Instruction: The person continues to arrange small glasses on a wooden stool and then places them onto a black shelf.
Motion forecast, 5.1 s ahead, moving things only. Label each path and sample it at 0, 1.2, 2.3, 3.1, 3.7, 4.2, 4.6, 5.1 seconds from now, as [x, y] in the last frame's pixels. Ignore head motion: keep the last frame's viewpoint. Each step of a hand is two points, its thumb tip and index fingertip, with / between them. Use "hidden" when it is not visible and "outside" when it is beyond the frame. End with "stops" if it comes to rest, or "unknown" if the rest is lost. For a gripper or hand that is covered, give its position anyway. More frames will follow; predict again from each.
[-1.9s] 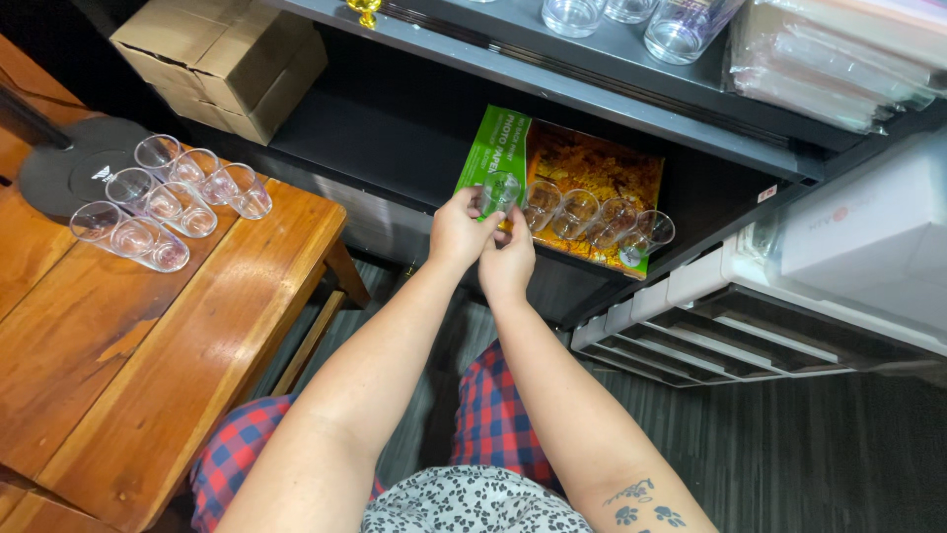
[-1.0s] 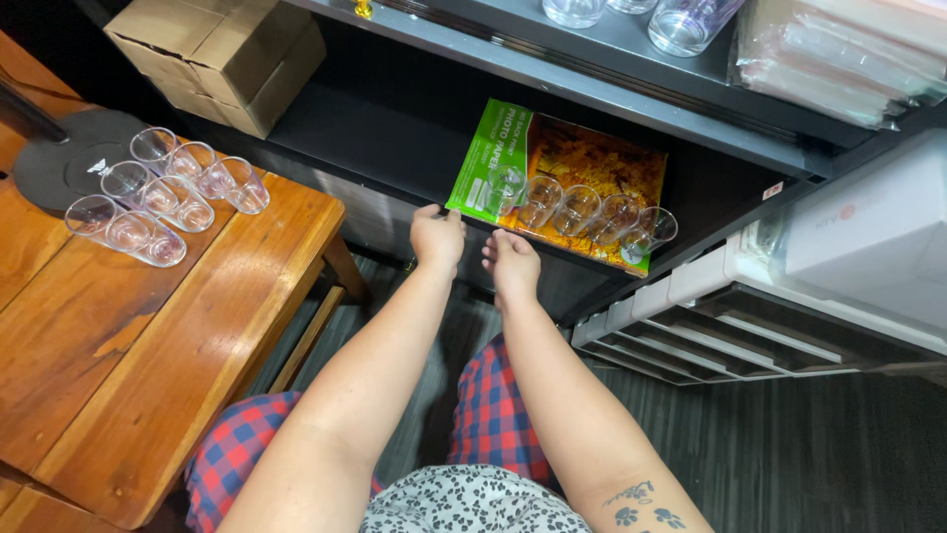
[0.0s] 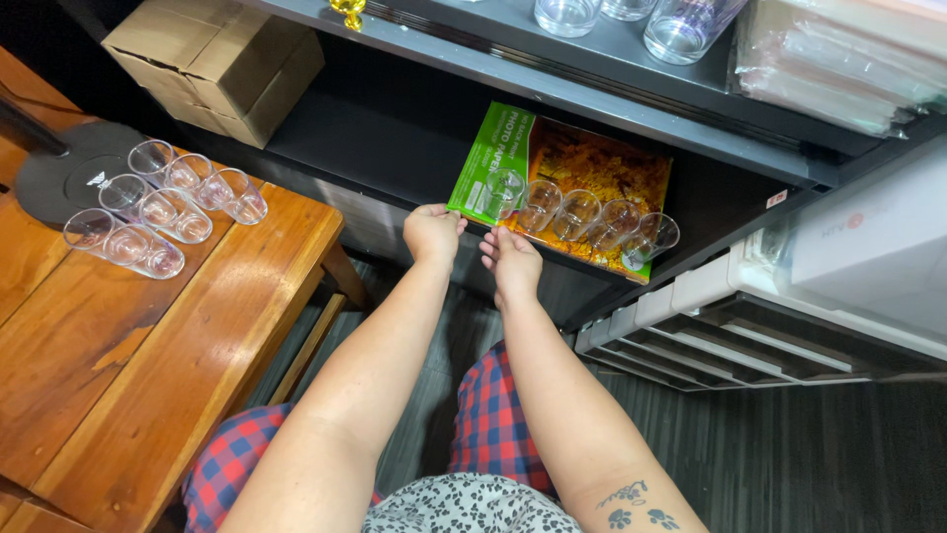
small clear shot glass: [145, 253] [145, 253] [171, 253] [269, 252] [438, 208] [463, 198] [464, 186] [466, 185]
left hand: [457, 211]/[449, 208] [131, 295]/[116, 289] [179, 276]/[146, 261] [286, 275]/[244, 251] [447, 231]/[425, 205] [468, 219]/[448, 193] [472, 210]/[451, 181] [472, 208]/[450, 179]
right hand: [502, 228]/[491, 228] [265, 288]/[259, 277] [185, 280]/[185, 248] [281, 280]/[283, 251] [442, 230]/[457, 214] [449, 226]/[480, 209] [452, 233]/[479, 209] [455, 235]/[479, 210]

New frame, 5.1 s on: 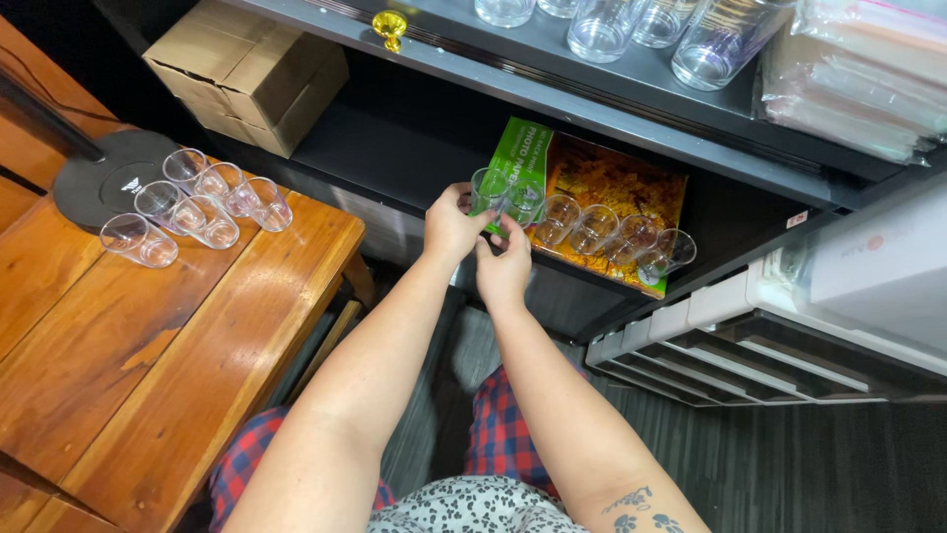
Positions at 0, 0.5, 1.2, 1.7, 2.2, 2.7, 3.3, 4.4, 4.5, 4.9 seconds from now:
small clear shot glass: [266, 204] [266, 204] [266, 204] [266, 209] [268, 206] [266, 206] [266, 211] [304, 165] [307, 156] [313, 143]
left hand: [495, 214]/[474, 187] [469, 241]/[441, 213] [330, 268]/[323, 255] [273, 238]/[249, 226] [279, 231]/[254, 219] [281, 229]/[248, 216] [285, 231]/[250, 216] [322, 186]/[293, 177] [325, 176]/[298, 169] [322, 158]/[304, 152]
right hand: [478, 240]/[501, 217] [455, 248]/[464, 231] [320, 271]/[314, 271] [289, 232]/[302, 210] [277, 232]/[286, 198] [278, 232]/[285, 203] [282, 232]/[288, 205] [319, 187]/[325, 161] [323, 178]/[329, 151] [328, 163]/[331, 144]

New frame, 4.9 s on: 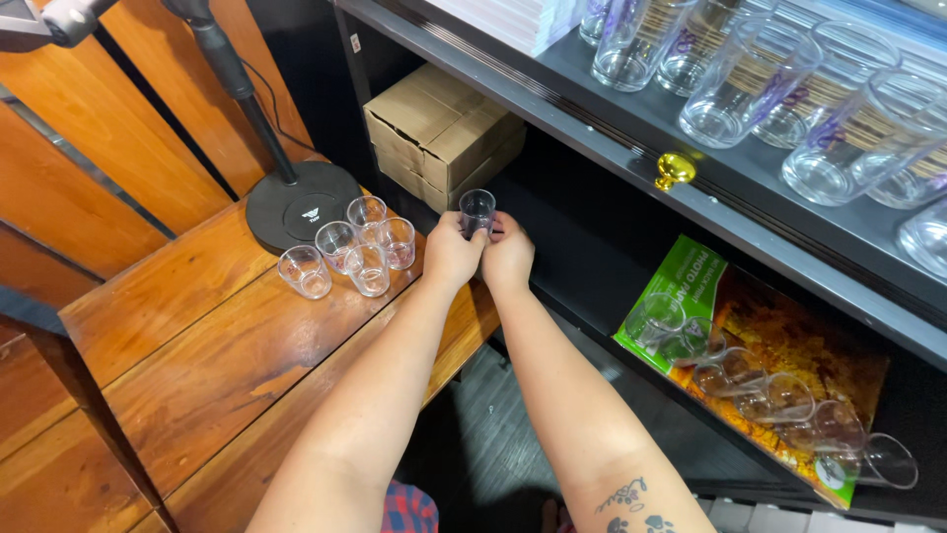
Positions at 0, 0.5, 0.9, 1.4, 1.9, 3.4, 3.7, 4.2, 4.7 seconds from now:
left hand: [484, 230]/[466, 218] [479, 222]/[461, 215] [482, 229]/[467, 222] [429, 306]/[424, 291] [397, 350]/[387, 335] [389, 355]/[384, 345] stops
right hand: [481, 231]/[489, 214] [477, 223]/[488, 203] [477, 232]/[495, 214] [418, 306]/[425, 281] [396, 390]/[386, 326] stops

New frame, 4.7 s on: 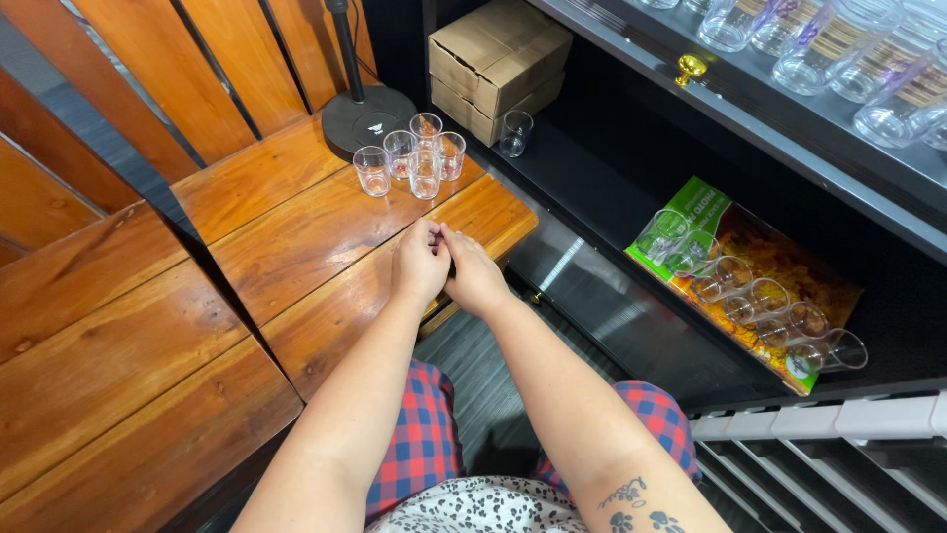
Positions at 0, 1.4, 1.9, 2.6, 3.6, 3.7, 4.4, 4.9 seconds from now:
small clear shot glass: [425, 173] [425, 173] [425, 173] [425, 173] [428, 177] [429, 177] [446, 194] [495, 188]
left hand: [446, 244]/[441, 235] [446, 244]/[440, 235] [446, 244]/[440, 235] [428, 217]/[419, 206] [432, 202]/[415, 186] [433, 201]/[414, 188] [451, 212]/[430, 191] [496, 210]/[478, 186]
right hand: [444, 275]/[441, 225] [449, 276]/[442, 227] [446, 274]/[442, 227] [437, 241]/[447, 208] [433, 199]/[446, 178] [432, 199]/[444, 176] [449, 214]/[459, 192] [495, 209]/[507, 190]

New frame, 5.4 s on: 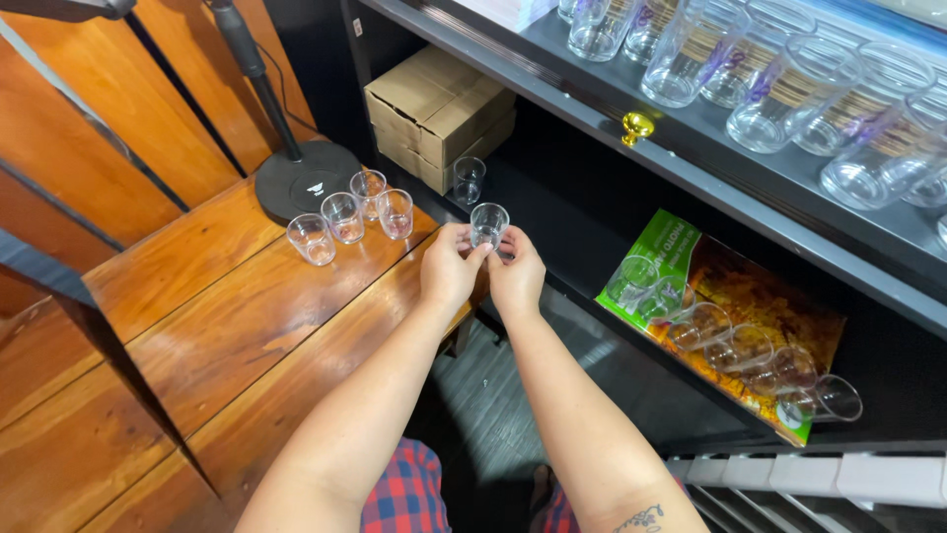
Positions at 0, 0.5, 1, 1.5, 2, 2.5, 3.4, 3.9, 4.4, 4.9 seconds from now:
small clear shot glass: [488, 227] [501, 205] [500, 192] stops
left hand: [490, 247]/[474, 231] [500, 222]/[487, 210] [498, 209]/[490, 196] [494, 208]/[481, 188] [496, 209]/[482, 192] [488, 219]/[477, 200] [422, 314]/[423, 301] stops
right hand: [485, 247]/[502, 228] [497, 225]/[513, 209] [497, 214]/[511, 200] [496, 214]/[509, 200] [495, 214]/[510, 198] [502, 228]/[515, 214] [422, 331]/[421, 309] stops

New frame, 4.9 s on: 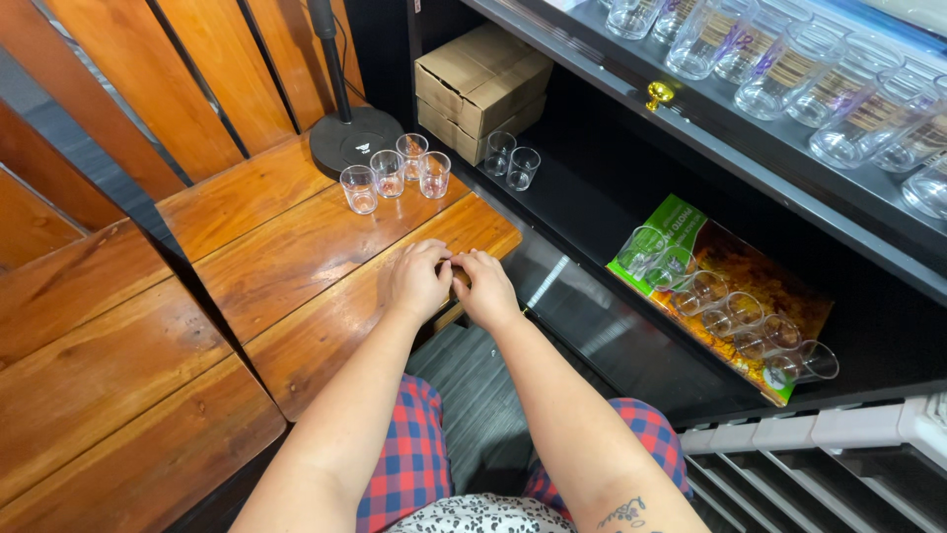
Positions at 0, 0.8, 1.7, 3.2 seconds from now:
small clear shot glass: [434, 175] [434, 175] [434, 175] [543, 182]
left hand: [448, 264]/[450, 257] [447, 262]/[449, 255] [428, 199]/[410, 174] [530, 199]/[532, 183]
right hand: [454, 280]/[452, 260] [453, 279]/[451, 260] [437, 193]/[454, 167] [535, 197]/[556, 183]

